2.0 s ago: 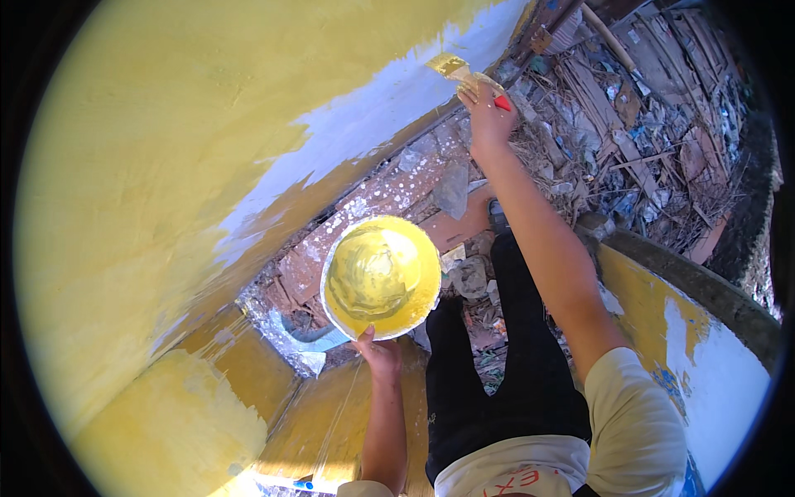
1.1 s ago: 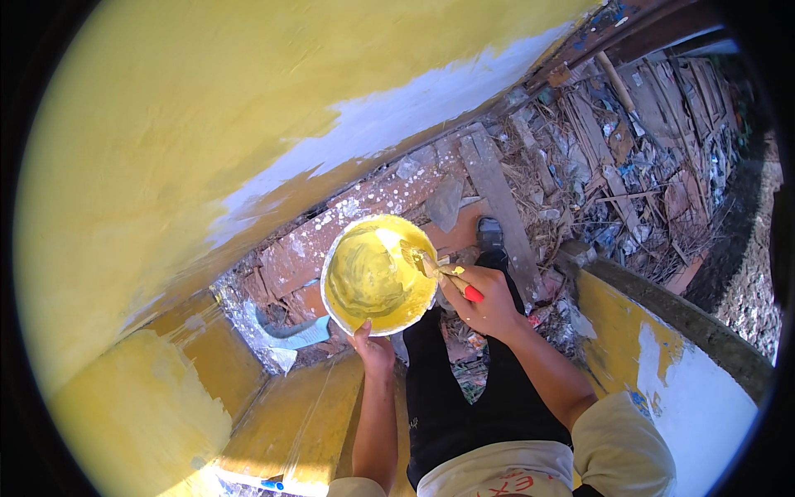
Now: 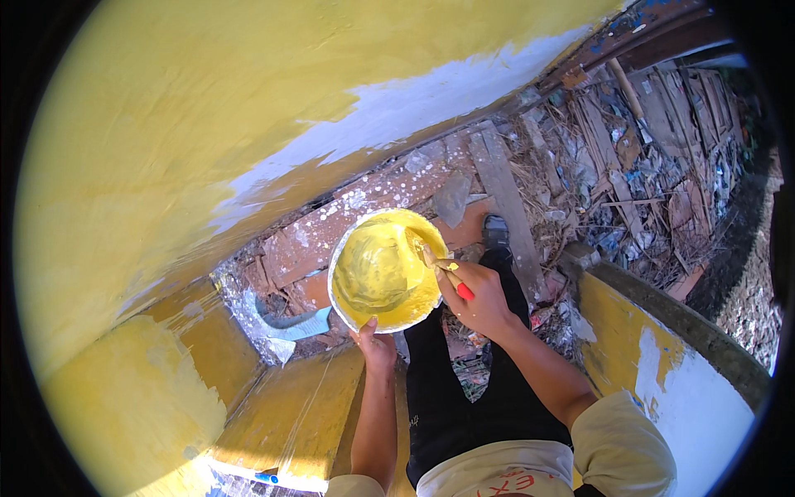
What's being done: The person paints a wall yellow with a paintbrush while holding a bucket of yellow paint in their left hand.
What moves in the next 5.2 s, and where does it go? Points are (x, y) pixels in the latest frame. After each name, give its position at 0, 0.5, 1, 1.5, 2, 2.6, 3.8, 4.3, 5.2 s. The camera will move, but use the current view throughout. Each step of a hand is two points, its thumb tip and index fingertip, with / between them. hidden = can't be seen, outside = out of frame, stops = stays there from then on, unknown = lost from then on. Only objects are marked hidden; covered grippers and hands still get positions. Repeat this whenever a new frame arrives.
white bucket of yellow paint: (388, 271) (388, 265) (379, 268) (359, 283) (367, 276) (371, 274) (378, 270) (375, 278) (386, 264)
wooden paintbrush with red tip: (437, 262) (466, 253) (467, 247) (506, 87) (516, 80) (521, 84) (513, 78) (591, 30) (435, 269)
left hand: (373, 321)/(357, 295) (376, 317)/(361, 292) (367, 317)/(354, 293) (349, 330)/(339, 307) (353, 323)/(343, 301) (358, 321)/(347, 297) (361, 319)/(354, 294) (360, 325)/(352, 301) (371, 315)/(360, 290)
right hand: (444, 276)/(447, 270) (477, 261)/(476, 257) (486, 246)/(481, 245) (528, 108)/(519, 99) (538, 103)/(528, 92) (534, 104)/(525, 94) (545, 101)/(533, 90) (611, 63)/(595, 46) (444, 284)/(448, 280)

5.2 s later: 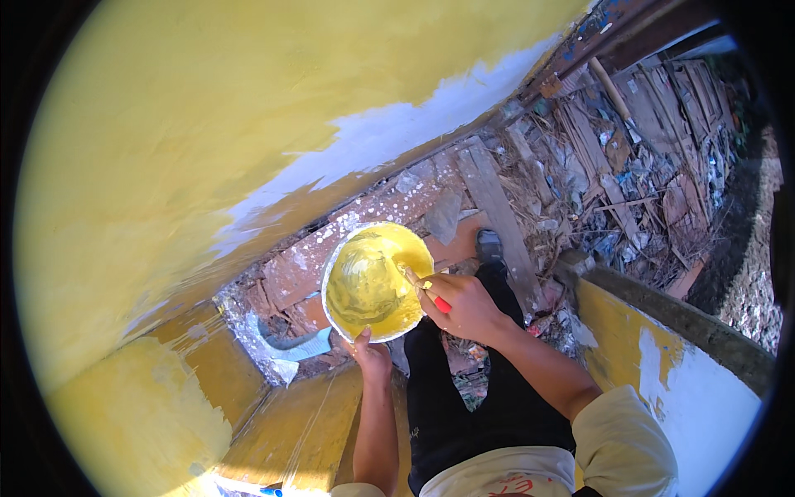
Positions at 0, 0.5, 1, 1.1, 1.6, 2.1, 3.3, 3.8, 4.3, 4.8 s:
white bucket of yellow paint: (376, 282) (370, 275) (388, 261) (395, 253) (409, 242) (415, 234) (419, 230) (411, 236) (409, 244) (406, 244)
wooden paintbrush with red tip: (419, 283) (526, 143) (580, 65) (555, 86) (603, 56) (551, 84) (554, 83) (545, 88) (585, 66) (565, 62)
left hand: (363, 330)/(353, 307) (357, 322)/(348, 300) (374, 307)/(366, 285) (381, 299)/(373, 278) (396, 283)/(389, 261) (399, 276)/(394, 256) (402, 275)/(397, 253) (396, 281)/(387, 258) (396, 288)/(384, 265) (393, 287)/(383, 264)
right hand: (427, 297)/(431, 293) (550, 152)/(540, 147) (600, 84)/(589, 75) (575, 99)/(566, 93) (616, 74)/(607, 67) (564, 87)/(559, 86) (567, 92)/(562, 88) (553, 85)/(549, 86) (597, 81)/(590, 75) (578, 65)/(570, 64)

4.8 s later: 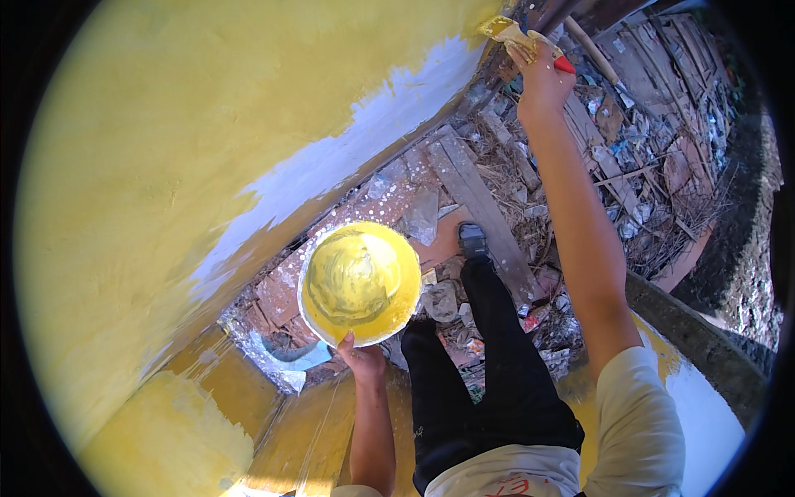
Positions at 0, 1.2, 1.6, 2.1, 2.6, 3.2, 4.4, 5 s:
white bucket of yellow paint: (359, 285) (356, 286) (352, 293) (352, 286) (377, 258) (364, 265) (336, 274) (337, 266)
wooden paintbrush with red tip: (522, 41) (488, 87) (521, 40) (478, 133) (406, 260) (354, 303) (396, 267) (416, 264)
left hand: (347, 335)/(341, 305) (343, 337)/(337, 306) (340, 343)/(335, 313) (342, 337)/(335, 312) (361, 315)/(354, 284) (333, 328)/(334, 294) (331, 329)/(311, 306) (336, 319)/(314, 299)
right hand: (539, 43)/(529, 42) (510, 95)/(501, 89) (550, 55)/(538, 47) (503, 143)/(496, 138) (412, 280)/(408, 266) (372, 320)/(366, 304) (405, 275)/(406, 266) (435, 264)/(430, 261)

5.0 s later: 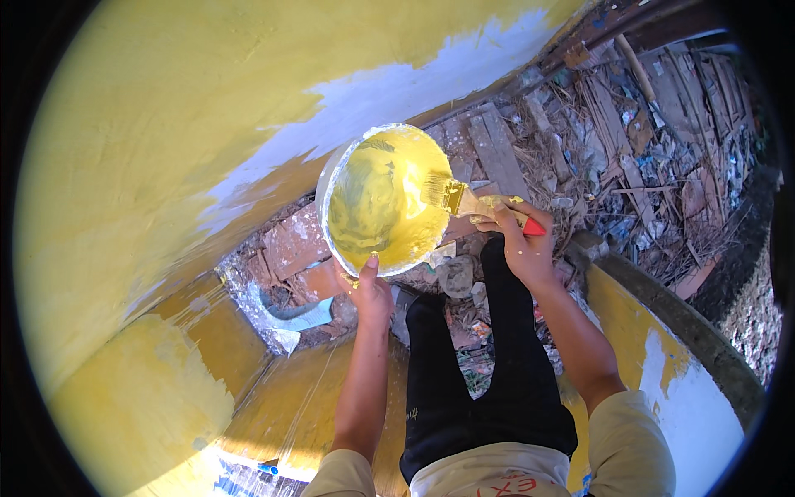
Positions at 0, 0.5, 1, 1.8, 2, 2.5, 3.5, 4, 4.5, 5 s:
white bucket of yellow paint: (384, 200) (382, 206) (373, 214) (383, 223) (387, 222) (399, 225) (398, 226) (397, 227) (400, 231) (389, 251)
wooden paintbrush with red tip: (477, 205) (488, 196) (551, 72) (561, 58) (540, 63) (543, 75) (584, 39) (539, 84) (584, 41) (602, 32)
left hand: (374, 257)/(348, 235) (371, 261)/(350, 241) (360, 264)/(346, 243) (366, 272)/(352, 251) (371, 273)/(358, 251) (379, 275)/(366, 249) unknown
right hand: (498, 207)/(491, 205) (513, 196)/(505, 193) (573, 77)/(561, 75) (587, 65)/(581, 67) (561, 64)/(553, 68) (566, 70)/(556, 70) (602, 53)/(592, 49) (557, 82)/(550, 87) (605, 57)/(588, 48) (621, 56)/(609, 44)

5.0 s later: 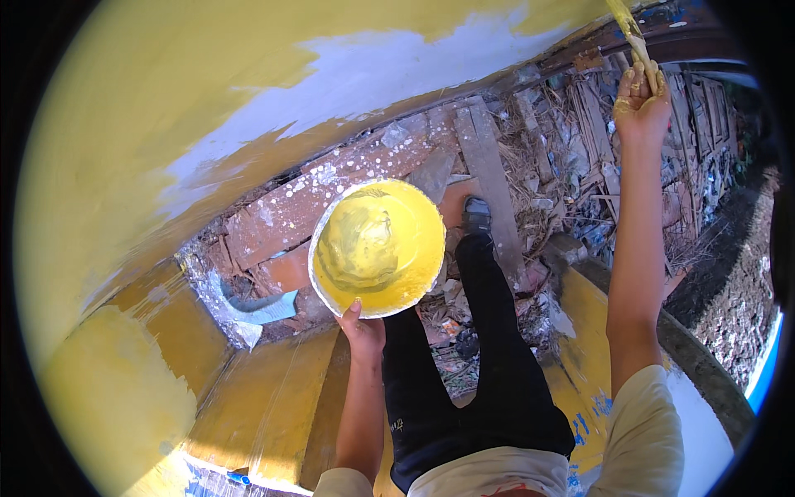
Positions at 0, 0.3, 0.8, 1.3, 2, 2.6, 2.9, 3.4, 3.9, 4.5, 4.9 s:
white bucket of yellow paint: (376, 248) (374, 240) (361, 249) (367, 252) (357, 253) (356, 259) (359, 255) (365, 243) (363, 239) (355, 231) (356, 230)
wooden paintbrush with red tip: (638, 50) (483, 227) (496, 166) (599, 72) (554, 61) (586, 56) (490, 97) (498, 79) (532, 74) (558, 69) (509, 81)
left hand: (355, 302)/(349, 271) (357, 296)/(342, 267) (347, 304)/(334, 277) (348, 307)/(337, 280) (336, 310)/(330, 278) (334, 313)/(329, 283) (336, 310)/(331, 278) (342, 301)/(335, 270) (342, 293)/(332, 264) (334, 287)/(321, 258) (335, 286)/(324, 255)
right hand: (654, 77)/(642, 62) (519, 222)/(510, 213) (535, 174)/(518, 165) (621, 99)/(605, 80) (579, 88)/(565, 72) (608, 92)/(590, 64) (512, 102)/(502, 95) (511, 99)/(503, 88) (549, 96)/(535, 80) (570, 94)/(554, 77) (530, 88)/(517, 82)

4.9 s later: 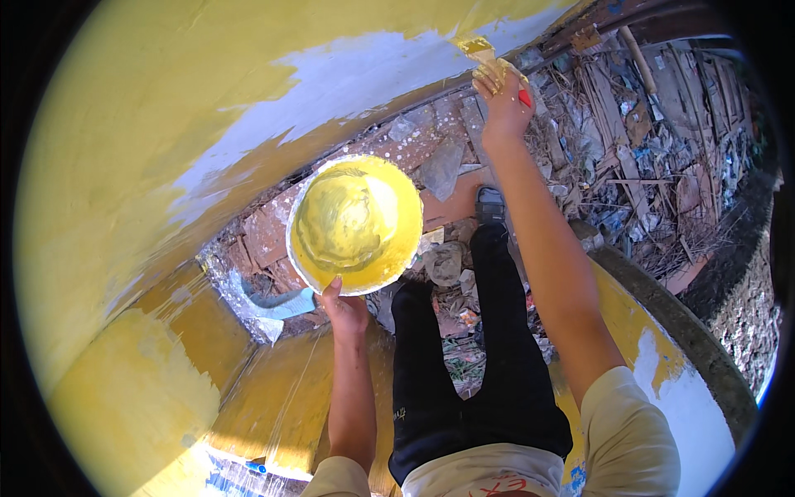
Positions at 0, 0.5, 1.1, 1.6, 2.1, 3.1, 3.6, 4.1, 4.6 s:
white bucket of yellow paint: (354, 225) (356, 223) (367, 215) (392, 198) (419, 159) (391, 178) (378, 184) (351, 221) (326, 256)
wooden paintbrush with red tip: (492, 66) (476, 88) (459, 193) (477, 186) (578, 53) (566, 57) (557, 64) (633, 20) hidden
left hand: (335, 280)/(326, 251) (331, 279)/(328, 249) (337, 271)/(332, 244) (360, 257)/(353, 225) (386, 217)/(378, 190) (361, 239)/(358, 209) (347, 245)/(346, 212) unknown
right hand: (514, 70)/(502, 66) (496, 91)/(484, 85) (495, 193)/(483, 187) (484, 194)/(483, 193) (599, 66)/(585, 58) (591, 53)/(579, 52) (582, 62)/(569, 60) (660, 51)/(637, 31) unknown

